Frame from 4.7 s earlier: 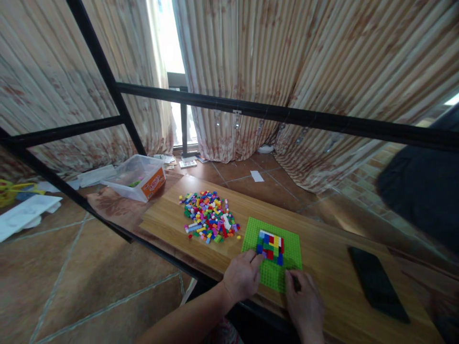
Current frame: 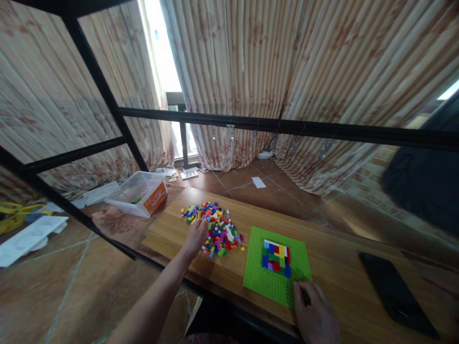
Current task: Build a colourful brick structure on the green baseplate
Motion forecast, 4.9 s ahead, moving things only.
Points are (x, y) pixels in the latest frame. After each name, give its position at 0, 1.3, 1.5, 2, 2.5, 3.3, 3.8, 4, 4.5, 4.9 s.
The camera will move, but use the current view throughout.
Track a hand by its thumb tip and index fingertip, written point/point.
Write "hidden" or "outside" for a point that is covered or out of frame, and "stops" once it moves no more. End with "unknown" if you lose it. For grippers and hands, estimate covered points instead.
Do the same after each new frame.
light blue brick: hidden hidden (243, 261) (257, 263) (264, 258) (271, 259) stops
left hand: (208, 218)/(206, 228) (222, 227)/(218, 231) (245, 258)/(243, 259) (258, 261)/(258, 258) (264, 261)/(268, 257) (267, 263)/(272, 248) (270, 254)/(268, 242) (270, 255)/(267, 242) (269, 256)/(268, 241) (260, 249)/(258, 239)

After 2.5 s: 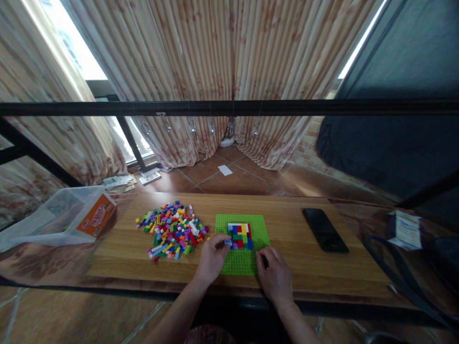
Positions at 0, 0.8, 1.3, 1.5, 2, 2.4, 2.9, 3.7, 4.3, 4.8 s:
left hand: (229, 246)/(232, 241) (232, 246)/(234, 231) (233, 238)/(230, 227) (234, 238)/(230, 227) (234, 239)/(231, 226) (222, 236)/(220, 228) (202, 263)/(205, 265) (172, 258)/(174, 252) (183, 245)/(184, 241) (181, 240)/(181, 234)

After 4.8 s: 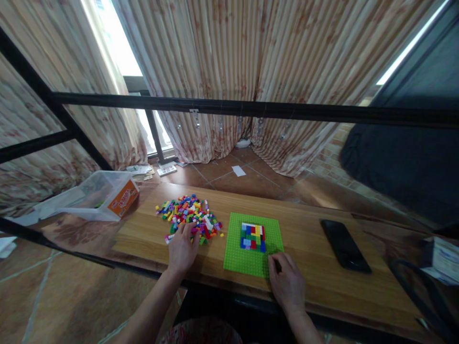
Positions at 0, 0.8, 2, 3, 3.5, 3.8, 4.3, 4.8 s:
left hand: (197, 231)/(196, 225) (247, 246)/(252, 249) (246, 241)/(244, 235) (229, 246)/(232, 243) (178, 254)/(181, 249) (188, 253)/(191, 246) (202, 243)/(204, 241) (242, 259)/(242, 257)

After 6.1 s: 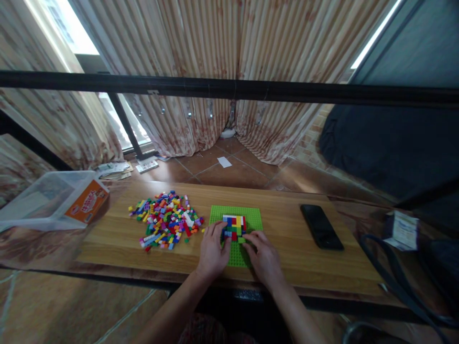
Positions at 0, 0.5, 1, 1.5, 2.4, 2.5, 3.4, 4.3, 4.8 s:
left hand: (227, 238)/(228, 225) (233, 238)/(231, 225) (234, 238)/(232, 226) (234, 237)/(231, 226) (218, 245)/(221, 235) (216, 248)/(219, 237) (226, 258)/(228, 240) (226, 252)/(226, 233) (226, 252)/(227, 234)
right hand: (246, 243)/(241, 238) (244, 242)/(242, 236) (243, 241)/(242, 234) (246, 235)/(247, 239) (261, 230)/(258, 238) unknown

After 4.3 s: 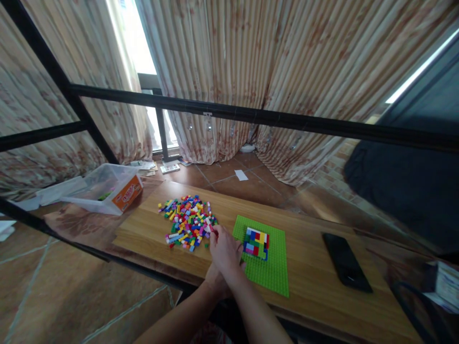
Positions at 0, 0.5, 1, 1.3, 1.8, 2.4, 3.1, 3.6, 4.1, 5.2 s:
red brick: (214, 231) (208, 236) (251, 233) (245, 240) (245, 243) (245, 247) (244, 244) (242, 239) stops
right hand: (214, 236)/(212, 232) (214, 250)/(212, 240) (249, 238)/(250, 226) (244, 244)/(243, 234) (250, 237)/(247, 233) (247, 240)/(246, 236) (246, 240)/(245, 237) (257, 236)/(252, 235) (227, 235)/(223, 235) (216, 223)/(217, 226)

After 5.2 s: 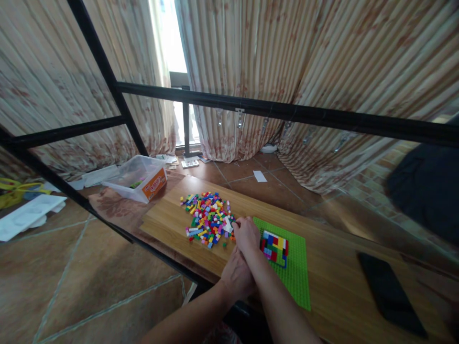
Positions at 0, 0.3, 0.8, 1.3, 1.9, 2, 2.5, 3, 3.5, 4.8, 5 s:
small pale brick: hidden hidden hidden hidden hidden hidden hidden (251, 224) (265, 236) stops
right hand: (235, 223)/(235, 225) (236, 224)/(235, 226) (235, 225)/(233, 227) (237, 224)/(233, 225) (240, 225)/(234, 222) (240, 226)/(234, 222) (241, 225)/(235, 221) (256, 226)/(249, 222) (269, 237)/(263, 237) (270, 237)/(268, 239) (270, 237)/(268, 240)

